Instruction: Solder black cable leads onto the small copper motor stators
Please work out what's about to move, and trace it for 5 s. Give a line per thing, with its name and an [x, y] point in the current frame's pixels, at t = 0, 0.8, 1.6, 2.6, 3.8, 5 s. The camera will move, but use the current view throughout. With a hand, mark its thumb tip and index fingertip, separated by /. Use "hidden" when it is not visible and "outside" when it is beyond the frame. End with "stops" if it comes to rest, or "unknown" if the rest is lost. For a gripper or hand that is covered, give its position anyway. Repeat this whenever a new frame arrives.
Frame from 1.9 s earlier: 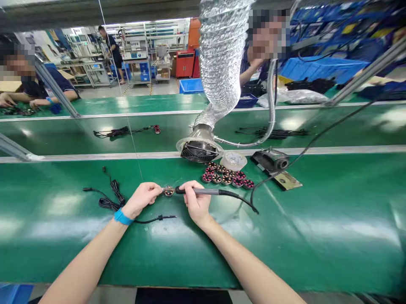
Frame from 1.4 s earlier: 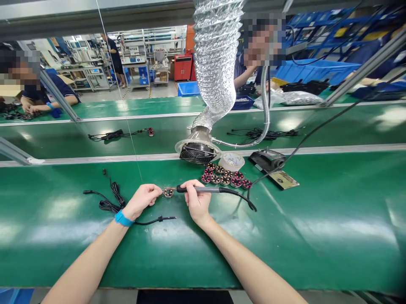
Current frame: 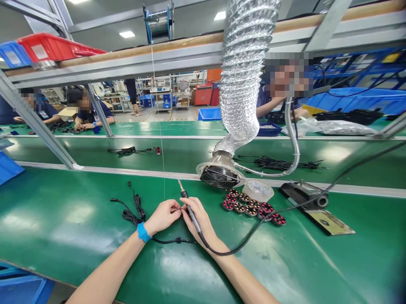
grey soldering iron: [192, 214] [191, 213] [191, 217] [192, 218] [198, 215] [215, 219]
left hand: [181, 213]/[180, 214] [181, 212]/[179, 213] [189, 213]/[183, 217] [187, 214]/[182, 218] [182, 211]/[179, 216] [183, 211]/[181, 216]
right hand: [186, 210]/[179, 201] [185, 211]/[180, 200] [188, 214]/[182, 204] [187, 212]/[179, 208] [190, 213]/[187, 202] [203, 210]/[199, 215]

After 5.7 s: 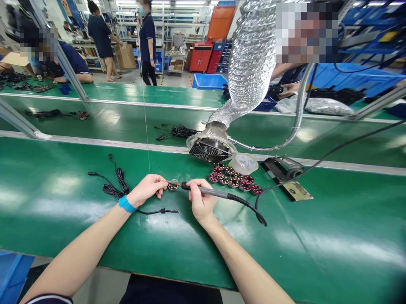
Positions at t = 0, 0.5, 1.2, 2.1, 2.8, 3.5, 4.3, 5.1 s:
grey soldering iron: [204, 190] [197, 189] [181, 186] [182, 184] [184, 185] [188, 184] [188, 186] [186, 188]
small copper motor stator: [173, 186] [173, 186] [174, 183] [179, 182] [182, 183] [173, 184] stops
bundle of black cables: [180, 132] [180, 132] [180, 132] [180, 132] [180, 132] [180, 132] [128, 127] [72, 117]
left hand: [169, 184]/[167, 189] [170, 184]/[166, 189] [171, 182]/[165, 187] [175, 183]/[167, 185] [171, 180]/[167, 185] [106, 154]/[108, 154] [156, 134]/[153, 130] [88, 97]/[92, 105]
right hand: [193, 183]/[187, 187] [188, 180]/[182, 178] [173, 188]/[171, 172] [175, 187]/[173, 171] [175, 186]/[173, 171] [179, 178]/[179, 169] [181, 178]/[178, 171] [181, 179]/[177, 172]

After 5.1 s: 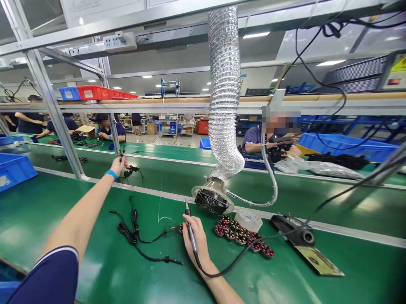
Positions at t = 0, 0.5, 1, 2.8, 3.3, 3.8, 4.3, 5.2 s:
grey soldering iron: [191, 234] [190, 234] [190, 233] [211, 245] [208, 253] [203, 252] [189, 242] [190, 240]
small copper and red motor stator: hidden hidden hidden hidden [199, 246] [194, 248] [182, 239] [183, 238]
coiled black cable lead: [134, 220] [134, 220] [134, 220] [134, 220] [134, 223] [132, 208] stops
bundle of black cables: [127, 169] [44, 158] [49, 212] [61, 206] stops
thin silver solder wire: [161, 176] [161, 176] [161, 176] hidden [150, 176] [150, 176] [162, 176] [181, 178]
left hand: [130, 155]/[130, 160] [54, 155]/[52, 161] [90, 198]/[88, 196] unknown
right hand: [187, 225]/[183, 217] [185, 225]/[182, 216] [184, 224]/[182, 216] [213, 243]/[201, 231] [204, 251]/[195, 235] [196, 249]/[191, 231] [181, 242]/[178, 226] [184, 245]/[181, 224]

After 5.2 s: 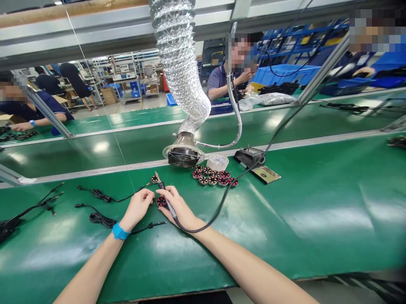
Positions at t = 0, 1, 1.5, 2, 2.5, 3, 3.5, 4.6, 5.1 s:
grey soldering iron: [167, 202] [168, 201] [169, 201] [170, 200] [170, 200] [172, 199] [172, 197] [176, 193] [173, 196]
small copper and red motor stator: [161, 203] [162, 202] [163, 201] [164, 200] [163, 201] [164, 199] [164, 198] [167, 196] [164, 199]
thin silver solder wire: [119, 146] [122, 146] [128, 148] [138, 148] [120, 148] [119, 148] [121, 148] [124, 152] [124, 152]
left hand: [155, 193]/[155, 199] [156, 195]/[155, 199] [160, 201]/[158, 202] [160, 202]/[160, 207] [155, 192]/[154, 198] [157, 199]/[157, 204] [160, 192]/[157, 198] [161, 223]/[158, 224] [159, 202]/[159, 205]
right hand: [163, 208]/[156, 192] [163, 209]/[157, 192] [163, 207]/[158, 190] [164, 206]/[158, 190] [164, 207]/[159, 190] [164, 204]/[159, 188] [164, 204]/[160, 188] [165, 201]/[164, 185] [168, 203]/[161, 187]

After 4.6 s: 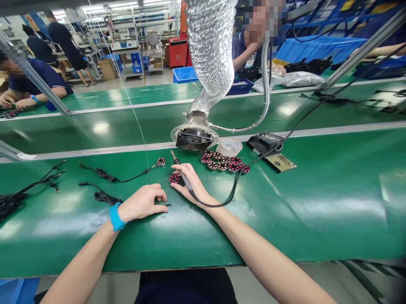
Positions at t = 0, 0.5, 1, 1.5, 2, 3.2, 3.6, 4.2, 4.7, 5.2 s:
grey soldering iron: [184, 177] [182, 179] [184, 181] [184, 180] [183, 181] [179, 182] [179, 184] [194, 175] [195, 182] [198, 182]
thin silver solder wire: [140, 127] [140, 127] [140, 127] [140, 127] [140, 127] [140, 127] [133, 127] [124, 128] [126, 127] [127, 127]
left hand: [169, 205]/[165, 205] [167, 185]/[166, 187] [169, 187]/[167, 191] [168, 182]/[166, 187] [168, 186]/[165, 189] [167, 188]/[163, 191] [169, 186]/[164, 191] [165, 182]/[162, 186] stops
right hand: [172, 183]/[172, 167] [175, 186]/[169, 170] [170, 181]/[170, 170] [170, 182]/[170, 170] [166, 186]/[169, 169] [167, 186]/[165, 170] [167, 186]/[165, 173] [183, 171]/[179, 168] [182, 181]/[178, 184] [184, 180]/[180, 183]

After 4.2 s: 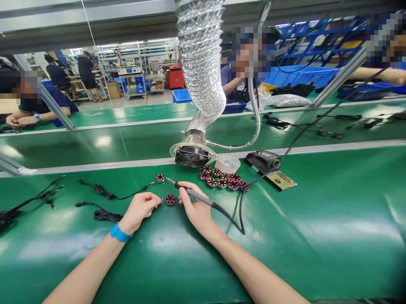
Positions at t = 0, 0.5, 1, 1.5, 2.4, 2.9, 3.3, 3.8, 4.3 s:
grey soldering iron: [192, 193] [194, 201] [196, 201] [194, 201] [197, 199] [183, 199] [171, 201] [172, 202] [175, 201]
right hand: [181, 189]/[177, 185] [180, 200]/[176, 203] [182, 198]/[178, 201] [180, 199]/[176, 203] [183, 196]/[178, 198] [174, 195]/[169, 194] [165, 198]/[157, 190] [166, 199]/[158, 192] [169, 200]/[162, 190]

